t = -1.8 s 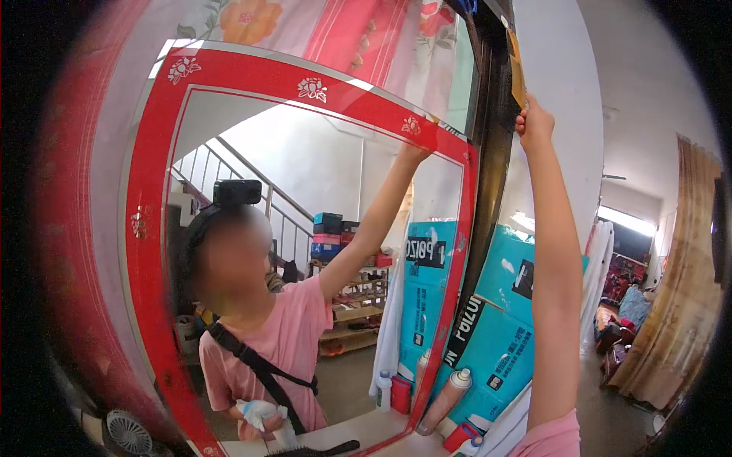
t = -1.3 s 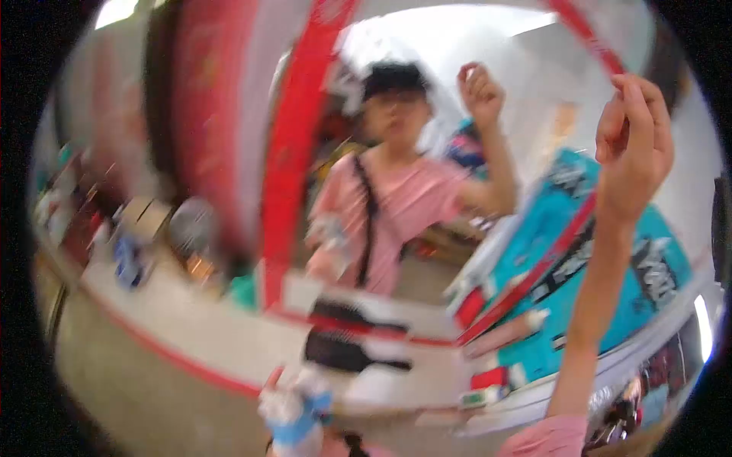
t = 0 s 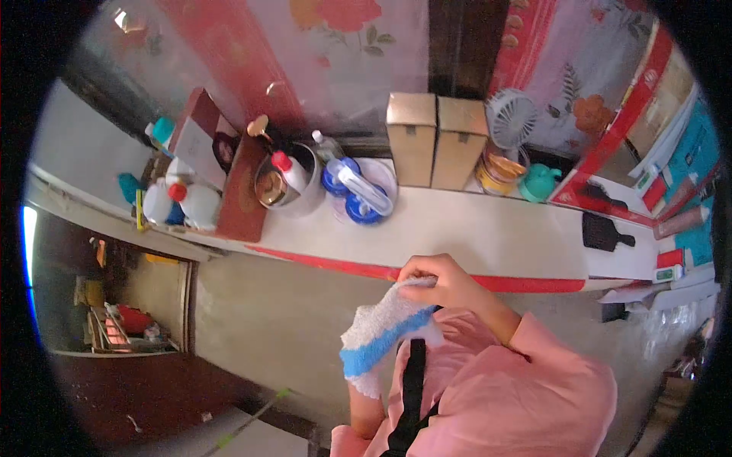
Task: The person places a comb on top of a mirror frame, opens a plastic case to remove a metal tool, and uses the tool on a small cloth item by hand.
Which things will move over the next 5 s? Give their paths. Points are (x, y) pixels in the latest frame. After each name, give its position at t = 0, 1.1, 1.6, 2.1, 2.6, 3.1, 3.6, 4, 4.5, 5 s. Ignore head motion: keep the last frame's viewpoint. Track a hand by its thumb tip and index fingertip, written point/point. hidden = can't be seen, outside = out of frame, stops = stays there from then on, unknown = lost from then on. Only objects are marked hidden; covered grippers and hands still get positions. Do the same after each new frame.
white and blue cloth: (383, 334) (337, 242) (300, 224) (268, 217) (312, 238) (278, 225) (308, 238) (333, 249) (328, 258) (394, 248)
long translucent plastic case: (365, 190) (306, 199) (318, 219) (333, 210) (270, 204) (291, 228) (315, 182) (333, 196) (430, 169) (447, 198)
left hand: (396, 323)/(394, 307) (336, 231)/(337, 226) (305, 210)/(304, 203) (288, 217)/(287, 211) (317, 231)/(314, 213) (266, 210)/(264, 202) (318, 226)/(318, 211) (329, 244)/(335, 223) (324, 251)/(332, 237) (393, 250)/(400, 229)
right hand: (406, 294)/(405, 283) (337, 231)/(345, 216) (343, 246)/(348, 247) (372, 233)/(368, 251) (313, 217)/(316, 243) (330, 233)/(334, 256) (328, 228)/(334, 234) (341, 186)/(349, 184) (462, 149)/(464, 148) (492, 216)/(477, 208)

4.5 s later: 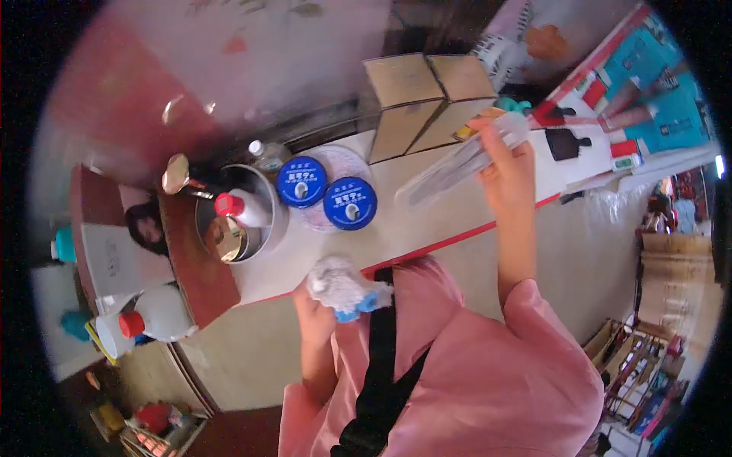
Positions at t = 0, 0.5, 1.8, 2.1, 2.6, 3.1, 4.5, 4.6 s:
white and blue cloth: (347, 290) (404, 243) (415, 204) stops
long translucent plastic case: (462, 160) (444, 170) (373, 245) (355, 268) (336, 249) (328, 249) stops
left hand: (340, 287)/(338, 266) (409, 247)/(406, 221) (352, 272)/(317, 237) (345, 312)/(303, 259) (318, 271)/(298, 243) (355, 249)/(338, 231) (341, 249)/(323, 227) (340, 249)/(324, 230)
right hand: (488, 126)/(478, 119) (495, 174)/(474, 167) (424, 230)/(423, 213) (406, 247)/(400, 225) (376, 252)/(369, 232) (375, 252)/(360, 236) (376, 250)/(356, 234) (372, 253)/(354, 234)

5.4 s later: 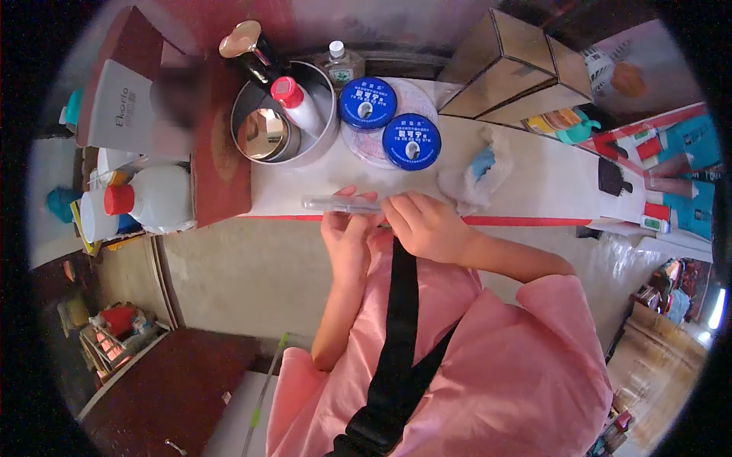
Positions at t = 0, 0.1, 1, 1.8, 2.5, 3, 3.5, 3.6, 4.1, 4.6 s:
long translucent plastic case: (364, 206) (360, 207) (359, 287) hidden hidden hidden hidden hidden hidden hidden
left hand: (363, 209)/(357, 187) (356, 207)/(349, 190) (356, 298)/(362, 263) outside outside outside outside outside outside outside
right hand: (399, 225)/(393, 204) (396, 223)/(389, 204) (436, 271)/(427, 266) (567, 444)/(569, 452) (580, 420)/(589, 423) (571, 415)/(574, 421) (538, 452)/(527, 450) outside (568, 418)/(561, 431) (579, 415)/(564, 417)

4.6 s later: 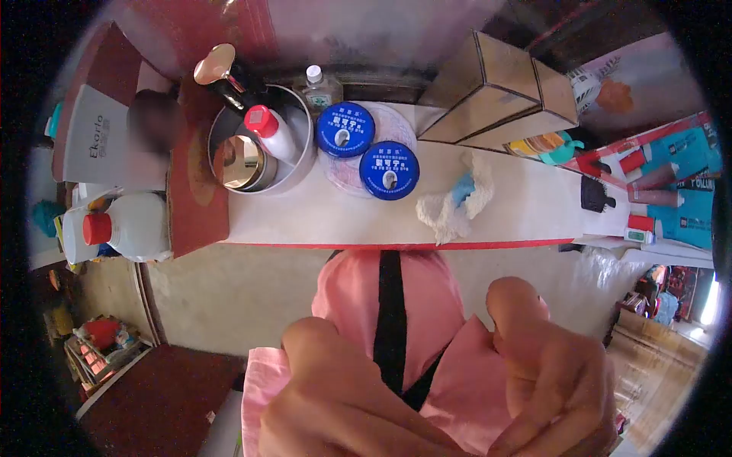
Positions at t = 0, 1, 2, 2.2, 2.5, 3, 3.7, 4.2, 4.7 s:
long translucent plastic case: hidden hidden hidden hidden hidden (487, 335) (373, 292) (390, 342) (395, 338)
left hand: outside (461, 454)/(473, 431) (482, 359)/(488, 265) (476, 355)/(484, 250) (469, 342)/(481, 223) (422, 369)/(431, 182) (374, 327)/(356, 263) (370, 384)/(384, 337) (356, 355)/(368, 300)
right hand: (554, 452)/(541, 451) (588, 449)/(592, 441) unknown

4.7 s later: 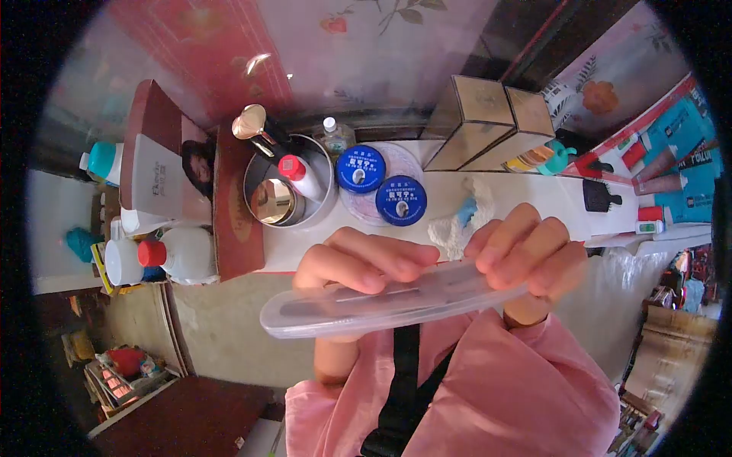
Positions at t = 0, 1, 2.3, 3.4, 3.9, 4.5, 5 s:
long translucent plastic case: (395, 302) (363, 271) (405, 384) (515, 422) (576, 390) (395, 257) (398, 231)
left hand: (370, 312)/(376, 277) (388, 290)/(335, 240) (436, 370)/(423, 345) outside outside (343, 296)/(332, 246) (362, 238)/(361, 218)
right hand: (494, 286)/(518, 285) (480, 281)/(452, 224) (503, 343)/(495, 312) (570, 375)/(577, 394) (597, 388)/(614, 380) (455, 260)/(457, 218) (430, 233)/(425, 219)

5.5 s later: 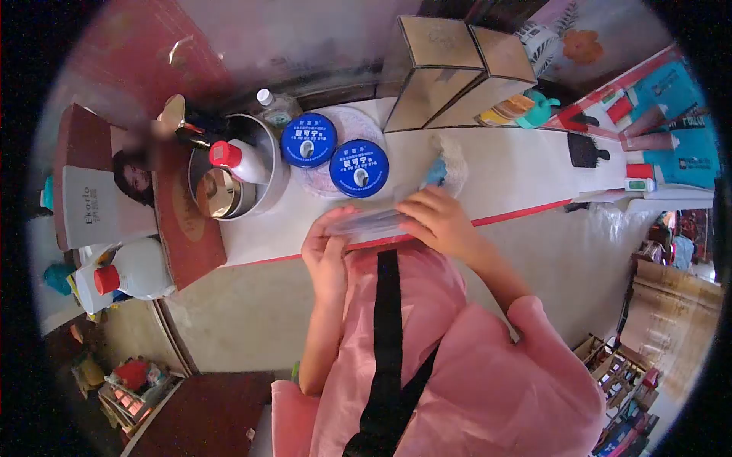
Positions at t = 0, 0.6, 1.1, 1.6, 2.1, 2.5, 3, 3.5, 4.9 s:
long translucent plastic case: (373, 221) (360, 221) (360, 224) (353, 223) (317, 235) (322, 237) (341, 235) (334, 234) (312, 220)
thin metal tools: hidden hidden hidden (357, 230) (317, 242) (321, 243) (341, 238) (334, 238) (323, 243)
left hand: (343, 237)/(341, 208) (330, 233)/(326, 205) (338, 236)/(336, 214) (329, 237)/(322, 215) (295, 252)/(280, 238) (296, 253)/(289, 241) (313, 253)/(312, 243) (312, 249)/(309, 243) (352, 249)/(352, 227)
right hand: (404, 229)/(402, 208) (388, 241)/(380, 209) (392, 238)/(383, 214) (385, 223)/(381, 210) (342, 226)/(343, 216) (343, 235)/(339, 218) (369, 253)/(375, 239) (364, 242)/(369, 233) (381, 245)/(382, 233)

